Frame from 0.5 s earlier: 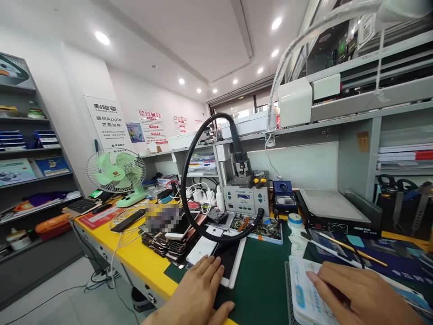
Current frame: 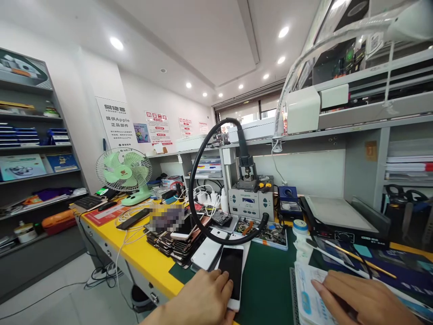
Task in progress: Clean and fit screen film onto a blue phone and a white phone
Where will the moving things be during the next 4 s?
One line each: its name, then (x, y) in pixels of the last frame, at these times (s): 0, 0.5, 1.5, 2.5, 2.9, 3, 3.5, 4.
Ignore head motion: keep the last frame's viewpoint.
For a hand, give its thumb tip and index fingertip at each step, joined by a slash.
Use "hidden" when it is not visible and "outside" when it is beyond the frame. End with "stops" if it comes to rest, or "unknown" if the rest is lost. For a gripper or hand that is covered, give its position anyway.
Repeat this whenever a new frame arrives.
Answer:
white phone with pale gold back: (230, 274) (266, 259) (333, 271) (344, 297) (348, 305) (346, 303) (350, 303) (353, 303)
metal tweezers: hidden hidden hidden (399, 301) (392, 301) (381, 289) (369, 226) (363, 254)
left hand: (231, 305)/(237, 287) (254, 289)/(268, 267) (321, 269)/(329, 273) (315, 286)/(332, 290) (313, 291)/(333, 295) (313, 290)/(334, 296) (318, 292)/(336, 296) (319, 293)/(334, 295)

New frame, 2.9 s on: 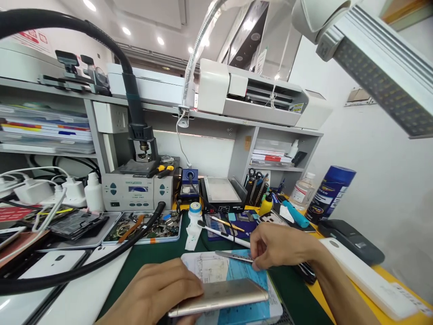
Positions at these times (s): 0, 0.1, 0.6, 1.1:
metal tweezers: (244, 259) (240, 253) (245, 209) (238, 242)
right hand: (257, 268)/(259, 265) (253, 260)/(256, 260) (241, 228)/(242, 228) (224, 265)/(227, 244)

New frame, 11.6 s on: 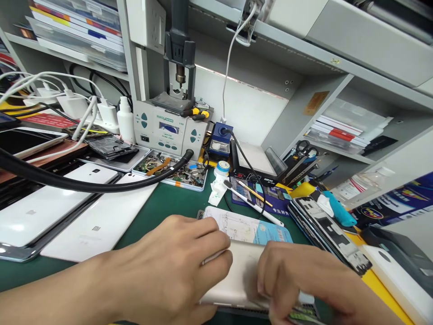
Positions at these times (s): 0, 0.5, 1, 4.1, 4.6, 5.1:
white phone with pale gold back: (242, 275) (237, 274) (241, 273) (236, 268) (240, 271) (240, 269)
metal tweezers: (294, 316) (327, 283) (329, 284) hidden hidden hidden
left hand: (221, 288)/(229, 270) (234, 294)/(233, 264) (234, 292)/(241, 252) (233, 301)/(245, 244) (215, 295)/(235, 257) (224, 294)/(233, 264)
right hand: (267, 317)/outside (262, 291)/(271, 287) (266, 294)/(271, 289) unknown

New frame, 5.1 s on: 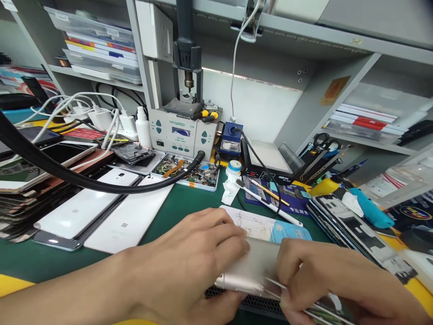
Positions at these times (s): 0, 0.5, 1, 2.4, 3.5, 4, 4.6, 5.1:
white phone with pale gold back: (256, 267) (261, 263) (261, 258) (270, 251) (270, 251) (272, 251) (271, 251) (268, 250)
metal tweezers: hidden (333, 308) (342, 303) (402, 305) (396, 309) (408, 302) (403, 303) (373, 289)
left hand: (240, 290)/(248, 262) (246, 280)/(255, 258) (250, 268)/(258, 251) (260, 259)/(257, 251) (260, 260)/(259, 253) (260, 260)/(257, 253) (259, 260)/(256, 253) (260, 256)/(257, 251)

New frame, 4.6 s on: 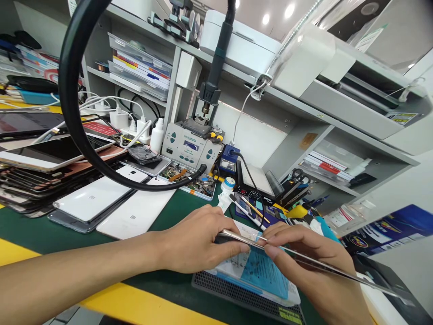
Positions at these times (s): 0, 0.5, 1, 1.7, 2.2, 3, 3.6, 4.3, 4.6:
metal tweezers: (325, 266) (312, 259) (329, 257) (332, 254) (331, 253) (330, 253) (326, 253) (320, 251) (319, 251)
left hand: (248, 250)/(245, 249) (249, 248)/(245, 248) (248, 248)/(246, 243) (240, 235)/(253, 233) (236, 229)/(240, 227) (239, 227)/(242, 231) (238, 230)/(250, 231) (239, 233)/(254, 231) (238, 234)/(250, 230)
right hand: (265, 245)/(268, 248) (258, 241)/(262, 245) (268, 236)/(273, 242) (273, 229)/(276, 235) (274, 227)/(274, 234) (275, 228)/(273, 234) (273, 228)/(272, 235) (271, 228)/(270, 234) (267, 230)/(268, 234)

